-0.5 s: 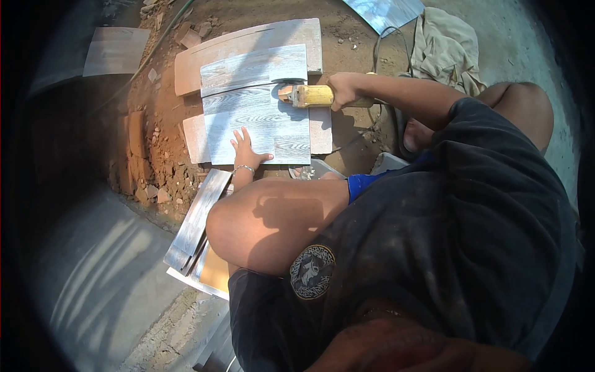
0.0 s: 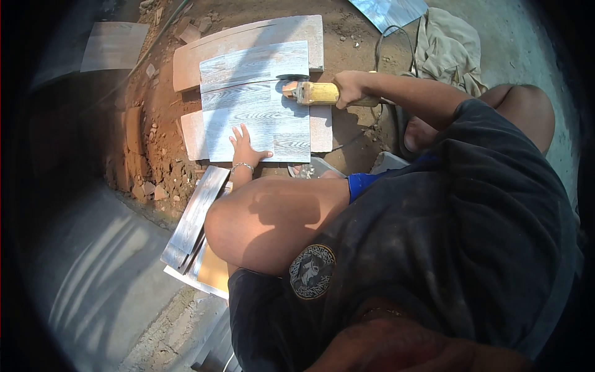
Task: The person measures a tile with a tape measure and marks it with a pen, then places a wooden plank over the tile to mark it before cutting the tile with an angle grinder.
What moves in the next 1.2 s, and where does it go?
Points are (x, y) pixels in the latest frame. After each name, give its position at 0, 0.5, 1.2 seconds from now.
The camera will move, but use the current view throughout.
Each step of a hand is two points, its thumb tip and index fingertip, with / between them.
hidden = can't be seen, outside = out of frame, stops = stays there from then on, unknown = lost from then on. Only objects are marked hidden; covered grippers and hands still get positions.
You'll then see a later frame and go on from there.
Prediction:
yellow angle grinder: (318, 93) (326, 56) hidden
right hand: (342, 107)/(339, 97) (342, 75)/(340, 67) unknown

